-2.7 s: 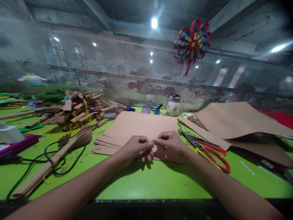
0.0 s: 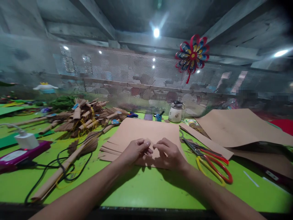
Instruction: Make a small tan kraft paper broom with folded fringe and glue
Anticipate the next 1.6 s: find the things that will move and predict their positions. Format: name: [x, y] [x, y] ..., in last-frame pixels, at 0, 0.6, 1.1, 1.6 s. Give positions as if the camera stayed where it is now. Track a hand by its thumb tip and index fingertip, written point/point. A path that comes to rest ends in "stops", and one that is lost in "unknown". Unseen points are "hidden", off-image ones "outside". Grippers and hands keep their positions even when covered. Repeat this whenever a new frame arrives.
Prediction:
small tan kraft paper piece: [152, 150] [152, 145] [151, 130] [144, 129]
left hand: [152, 143]/[151, 148] [155, 146]/[152, 150] [153, 132]/[151, 134] [146, 129]/[144, 133]
right hand: [158, 152]/[154, 148] [157, 143]/[159, 151] [206, 162]/[200, 154] [209, 158]/[204, 153]

